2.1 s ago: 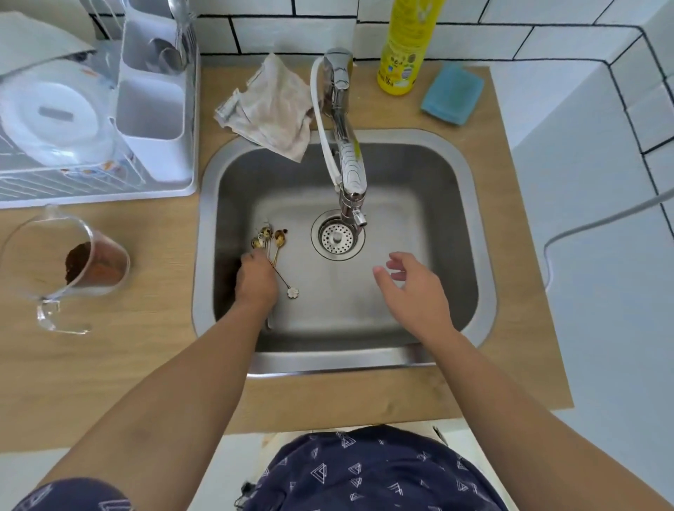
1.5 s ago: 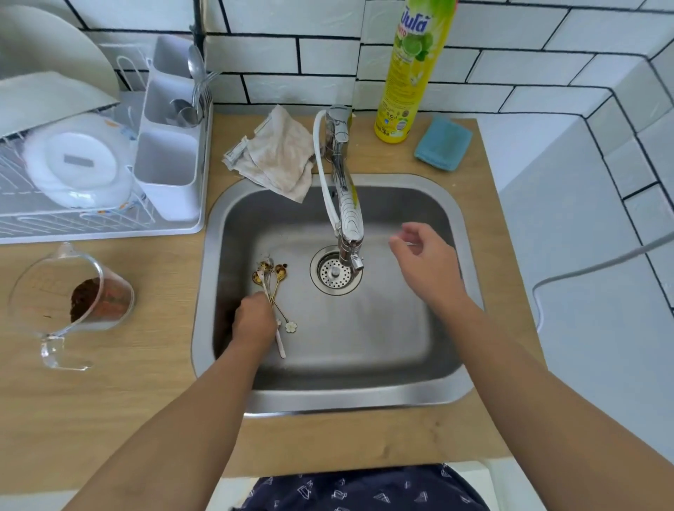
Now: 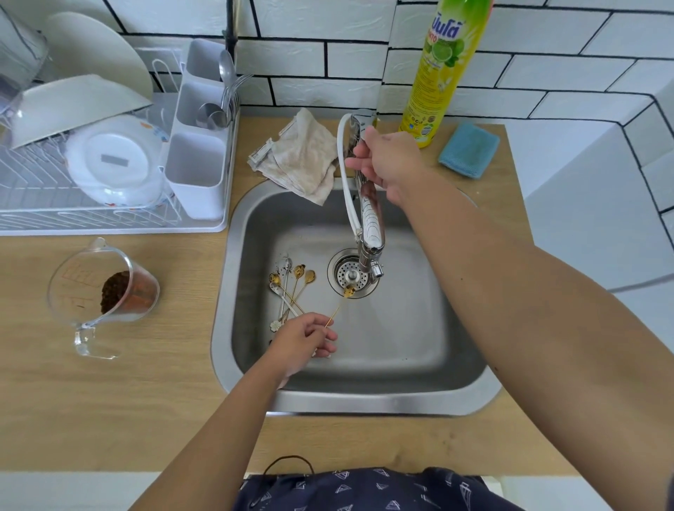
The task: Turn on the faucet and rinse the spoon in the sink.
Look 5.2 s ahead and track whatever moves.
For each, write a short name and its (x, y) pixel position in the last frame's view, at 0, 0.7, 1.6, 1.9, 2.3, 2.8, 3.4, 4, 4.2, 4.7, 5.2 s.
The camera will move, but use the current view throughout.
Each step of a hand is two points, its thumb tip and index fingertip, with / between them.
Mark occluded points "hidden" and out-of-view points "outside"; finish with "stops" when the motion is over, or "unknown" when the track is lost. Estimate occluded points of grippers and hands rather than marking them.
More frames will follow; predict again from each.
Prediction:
left hand: (320, 334)/(331, 326) (326, 334)/(337, 330) (334, 330)/(344, 330) (330, 328)/(343, 332) (337, 316)/(342, 324) (337, 316)/(340, 331) (338, 318)/(344, 329) stops
right hand: (372, 131)/(360, 148) (412, 137)/(394, 150) (361, 284)/(350, 287) (356, 287)/(346, 287) (348, 289)/(347, 277) (349, 288)/(349, 279) (356, 283)/(356, 286) (358, 287)/(349, 284) (357, 288)/(349, 283) (357, 289)/(348, 283) (362, 283)/(351, 284)

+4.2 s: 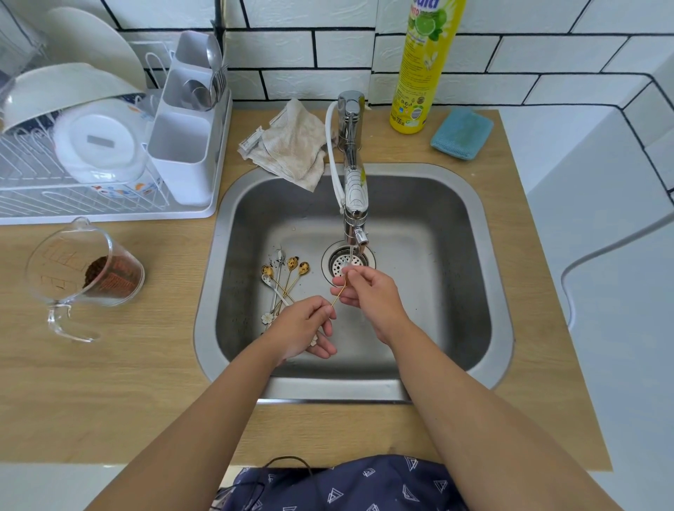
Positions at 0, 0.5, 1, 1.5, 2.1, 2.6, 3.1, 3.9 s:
gold spoon with flower handle: (334, 303) (334, 303) (334, 304) (335, 302) (329, 297) (332, 299) (370, 265) (378, 267)
left hand: (329, 309)/(334, 321) (329, 309)/(335, 320) (331, 309)/(337, 319) (334, 306)/(340, 318) (329, 298)/(334, 312) (329, 300)/(333, 316) (367, 263)/(368, 270) (351, 265)/(361, 272)
right hand: (349, 273)/(341, 269) (349, 275)/(340, 269) (355, 269)/(343, 270) (345, 269)/(339, 266) (348, 263)/(336, 260) (339, 273)/(337, 264) (379, 255)/(382, 251) (397, 256)/(396, 254)

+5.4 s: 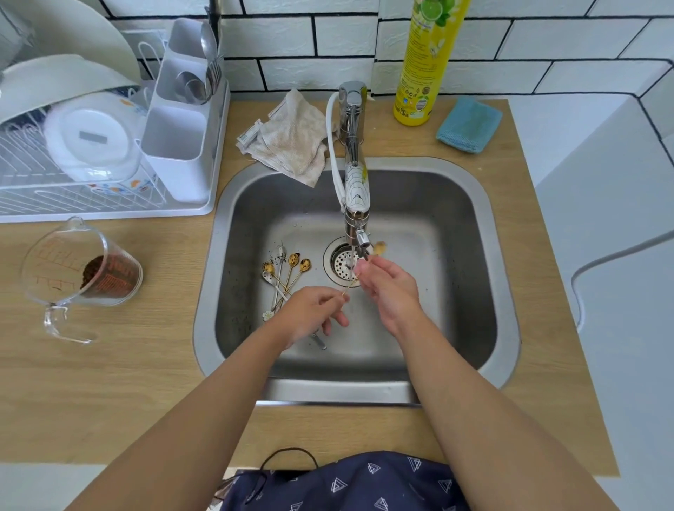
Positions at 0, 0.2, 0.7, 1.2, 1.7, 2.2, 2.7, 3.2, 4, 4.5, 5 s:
gold spoon with flower handle: (356, 281) (343, 286) (343, 294) (339, 303) (337, 304) (336, 304) (339, 306) (340, 304) (333, 297) (331, 298) (335, 304)
left hand: (343, 294)/(351, 301) (339, 302)/(344, 311) (335, 307)/(335, 328) (331, 316)/(327, 339) (331, 315)/(327, 337) (334, 314)/(330, 337) (339, 319)/(333, 341) (339, 315)/(330, 340) (331, 298)/(320, 327) (328, 295)/(318, 327) (336, 310)/(337, 320)
right hand: (357, 268)/(364, 259) (334, 293)/(348, 267) (328, 298)/(351, 255) (354, 271)/(345, 273) (346, 272)/(343, 266) (349, 267)/(342, 282) (350, 265)/(341, 275) (361, 259)/(343, 270) (348, 269)/(343, 268) (336, 281)/(340, 264) (336, 280)/(347, 264)

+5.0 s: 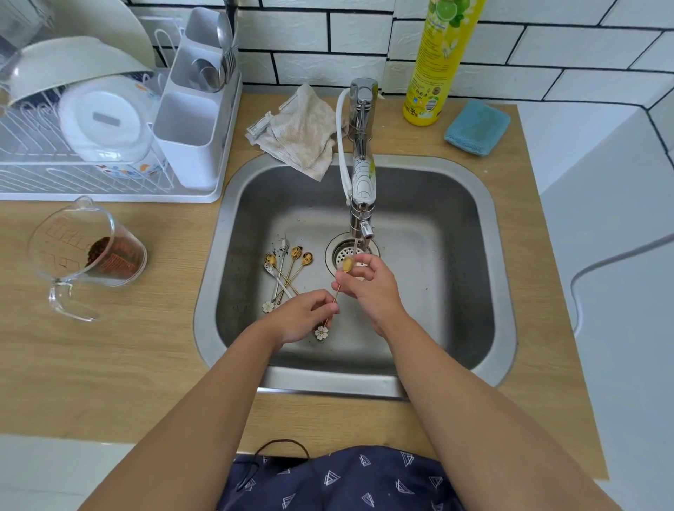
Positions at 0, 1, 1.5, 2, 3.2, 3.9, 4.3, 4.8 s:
gold spoon with flower handle: (335, 298) (330, 298) (343, 282) (381, 257) (348, 275) (347, 274) (345, 274) (335, 281)
left hand: (335, 303)/(336, 313) (330, 302)/(331, 316) (331, 290)/(334, 300) (382, 251)/(368, 260) (321, 287)/(328, 298) (325, 289)/(326, 301) (324, 288)/(328, 301) (329, 285)/(316, 318)
right hand: (337, 274)/(348, 259) (345, 262)/(337, 249) (368, 255)/(366, 256) (410, 256)/(405, 252) (333, 282)/(350, 262) (329, 282)/(325, 290) (328, 283)/(325, 286) (341, 270)/(348, 254)

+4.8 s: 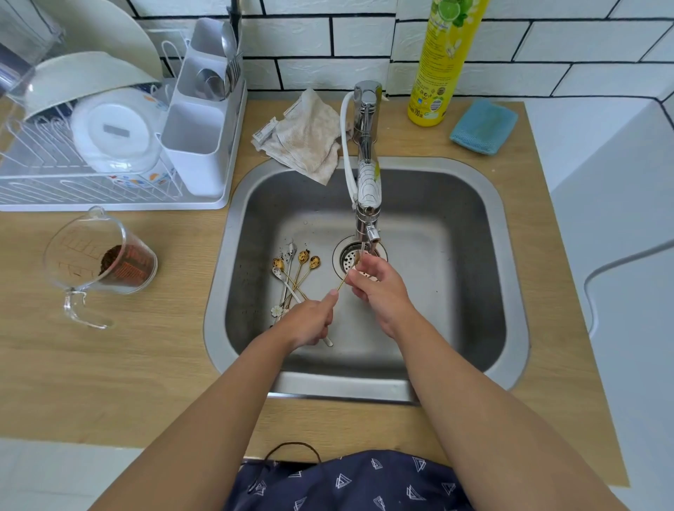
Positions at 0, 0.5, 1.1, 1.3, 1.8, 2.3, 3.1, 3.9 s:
gold spoon with flower handle: (342, 284) (346, 299) (343, 289) (344, 290) (412, 259) (342, 293) (338, 293) (385, 274)
left hand: (336, 288)/(324, 322) (341, 300)/(333, 347) (339, 286)/(321, 331) (338, 292)/(332, 327) (380, 251)/(387, 250) (336, 297)/(337, 313) (339, 296)/(342, 307) (371, 294)/(354, 288)
right hand: (349, 274)/(355, 257) (366, 262)/(356, 268) (359, 260)/(361, 258) (363, 262)/(359, 265) (449, 265)/(448, 261) (349, 273)/(349, 271) (357, 264)/(347, 263) (386, 251)/(374, 253)

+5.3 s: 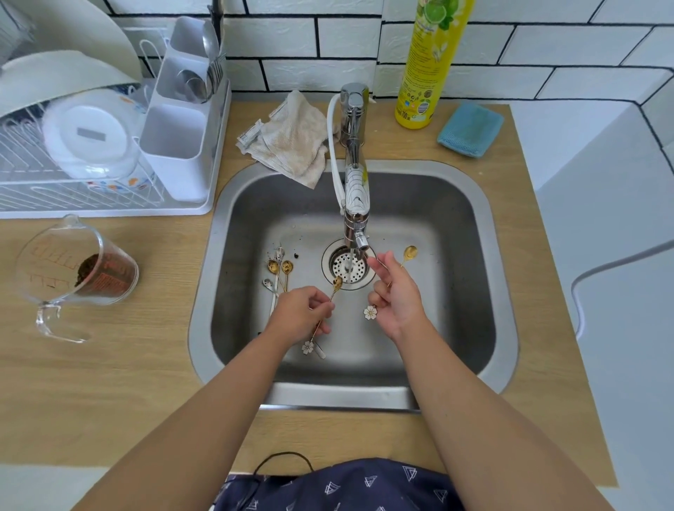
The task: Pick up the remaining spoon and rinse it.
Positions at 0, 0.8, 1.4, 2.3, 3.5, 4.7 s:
gold spoon with flower handle: (391, 282) (389, 282) (376, 284) (378, 282) (367, 284) (367, 284)
gold spoon with flower handle: (322, 315) (332, 307) (336, 299) (341, 303) (332, 306) (329, 301)
left hand: (330, 305)/(328, 306) (337, 295)/(342, 297) (340, 291)/(345, 287) (341, 302)/(350, 306) (336, 298)/(346, 304) (336, 291)/(332, 303)
right hand: (386, 255)/(377, 261) (379, 258)/(374, 260) (355, 275)/(355, 264) (348, 274)/(356, 267) (351, 269)/(343, 269) (343, 266)/(345, 268)

